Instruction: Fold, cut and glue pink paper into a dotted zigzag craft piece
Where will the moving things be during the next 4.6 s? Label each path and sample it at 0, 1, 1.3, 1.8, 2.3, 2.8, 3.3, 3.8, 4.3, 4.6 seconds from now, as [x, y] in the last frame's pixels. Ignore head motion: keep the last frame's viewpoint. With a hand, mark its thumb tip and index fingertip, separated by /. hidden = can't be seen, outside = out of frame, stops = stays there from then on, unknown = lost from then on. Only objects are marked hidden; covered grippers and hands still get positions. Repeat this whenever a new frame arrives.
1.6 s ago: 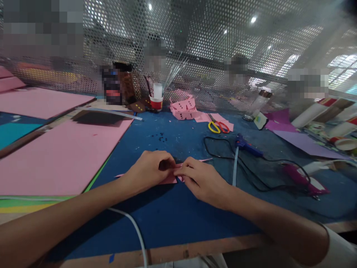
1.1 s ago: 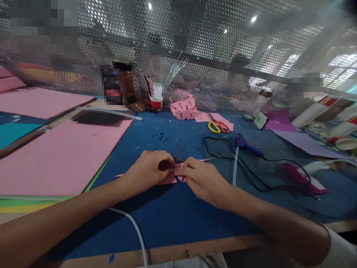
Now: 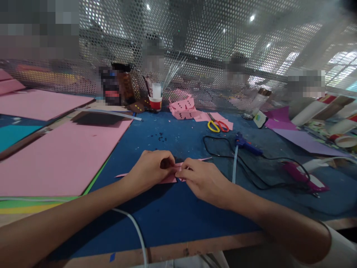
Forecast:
left hand: [178, 167]/[174, 168] [178, 168]/[173, 168] [178, 168]/[174, 169] [174, 169]/[173, 168] [169, 170]/[173, 169] [169, 171]/[172, 169] [165, 171]/[172, 169] [168, 171]/[172, 171] [168, 172]/[172, 174] [173, 177]/[176, 176]
right hand: [186, 175]/[177, 178] [193, 188]/[186, 187] [193, 188]/[187, 188] [189, 179]/[177, 176] [187, 178]/[175, 175] [185, 180]/[175, 176] [192, 182]/[182, 182] [193, 178]/[186, 178] [189, 169]/[189, 168] [196, 171]/[194, 171]

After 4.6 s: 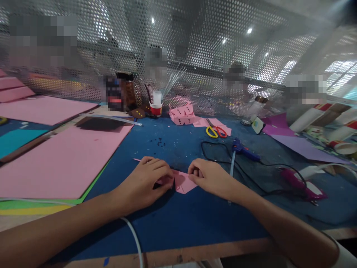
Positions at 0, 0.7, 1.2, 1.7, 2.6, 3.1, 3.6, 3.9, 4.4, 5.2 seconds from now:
folded pink paper with long pointed ends: [178, 179] [181, 186] stops
left hand: [170, 181]/[173, 181] [171, 189]/[173, 189] [172, 182]/[175, 184] [170, 181]/[171, 184] [170, 179]/[169, 182] [170, 181]/[168, 184] [169, 180]/[169, 183] [169, 180]/[167, 183] [168, 180]/[168, 182] [162, 185]/[171, 185]
right hand: [193, 175]/[191, 176] [195, 189]/[192, 186] [181, 178]/[177, 179] [179, 178]/[177, 178] stops

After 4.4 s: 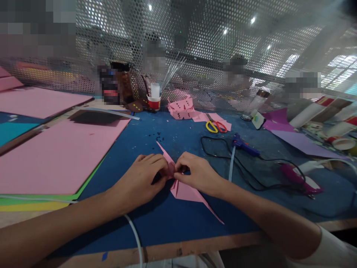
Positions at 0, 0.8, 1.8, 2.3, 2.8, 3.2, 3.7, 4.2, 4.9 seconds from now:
left hand: [167, 176]/[167, 177] [161, 180]/[169, 180] [150, 166]/[160, 169] [157, 182]/[168, 186] [164, 179]/[170, 179] [163, 182]/[171, 182] [163, 182]/[170, 182] [164, 182]/[169, 184] [164, 183]/[166, 185]

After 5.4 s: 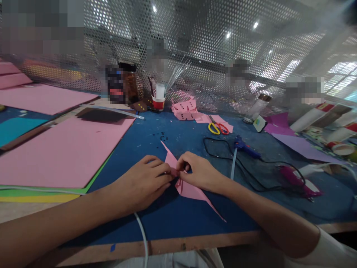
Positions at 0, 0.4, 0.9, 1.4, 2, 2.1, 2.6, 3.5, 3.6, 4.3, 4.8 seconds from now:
folded pink paper with long pointed ends: [181, 182] [181, 181] [181, 182] [182, 181] [181, 180] [181, 180] [180, 180] [182, 178] [183, 177] [176, 172] [172, 173]
left hand: [170, 182]/[172, 182] [170, 183]/[173, 182] [171, 185]/[175, 182] [169, 186]/[173, 183] [166, 183]/[169, 182] [164, 180]/[173, 179] [156, 177]/[171, 181] [160, 160]/[169, 153] [162, 161]/[169, 153] [159, 164]/[162, 168] [166, 173]/[168, 172]
right hand: [183, 173]/[179, 171] [184, 172]/[180, 171] [184, 173]/[180, 171] [182, 173]/[180, 171] [184, 173]/[180, 171] [184, 173]/[179, 171] [183, 172]/[180, 171] [185, 172]/[186, 171] [184, 172]/[185, 171] [186, 166]/[186, 166] [181, 165]/[181, 166]

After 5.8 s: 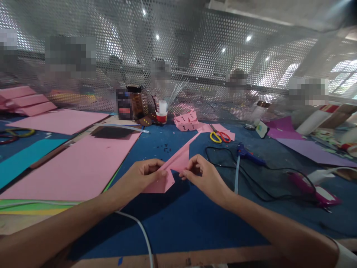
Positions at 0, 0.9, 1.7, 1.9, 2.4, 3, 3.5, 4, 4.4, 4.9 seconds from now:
folded pink paper with long pointed ends: [170, 168] [169, 168] [170, 171] [169, 170] [169, 160] [163, 153] [169, 162] [172, 171] [174, 181] [187, 168]
left hand: [169, 171]/[169, 173] [169, 172]/[168, 176] [172, 173]/[170, 178] [171, 173]/[168, 178] [165, 163]/[164, 170] [161, 158]/[161, 158] [165, 163]/[161, 166] [169, 170]/[164, 173] [171, 181]/[166, 184] [173, 176]/[170, 184]
right hand: [183, 170]/[190, 169] [182, 174]/[181, 173] [182, 171]/[184, 168] [183, 171]/[185, 168] [191, 162]/[193, 153] [186, 165]/[186, 163] [190, 161]/[186, 162] [193, 157]/[190, 164] [191, 159]/[188, 165] [203, 146]/[198, 153]

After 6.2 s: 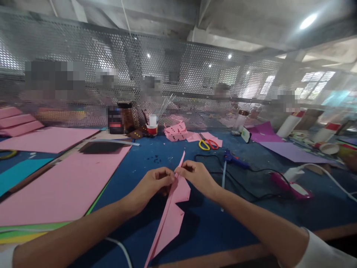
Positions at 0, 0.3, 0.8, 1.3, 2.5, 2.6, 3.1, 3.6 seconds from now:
folded pink paper with long pointed ends: [173, 203] [169, 205] [168, 206] [169, 204] [167, 203] [166, 203] [171, 206] [171, 202]
right hand: [176, 169]/[178, 174] [176, 168]/[176, 173] [175, 170]/[174, 175] [175, 171]/[175, 173] [177, 175]/[173, 176] stops

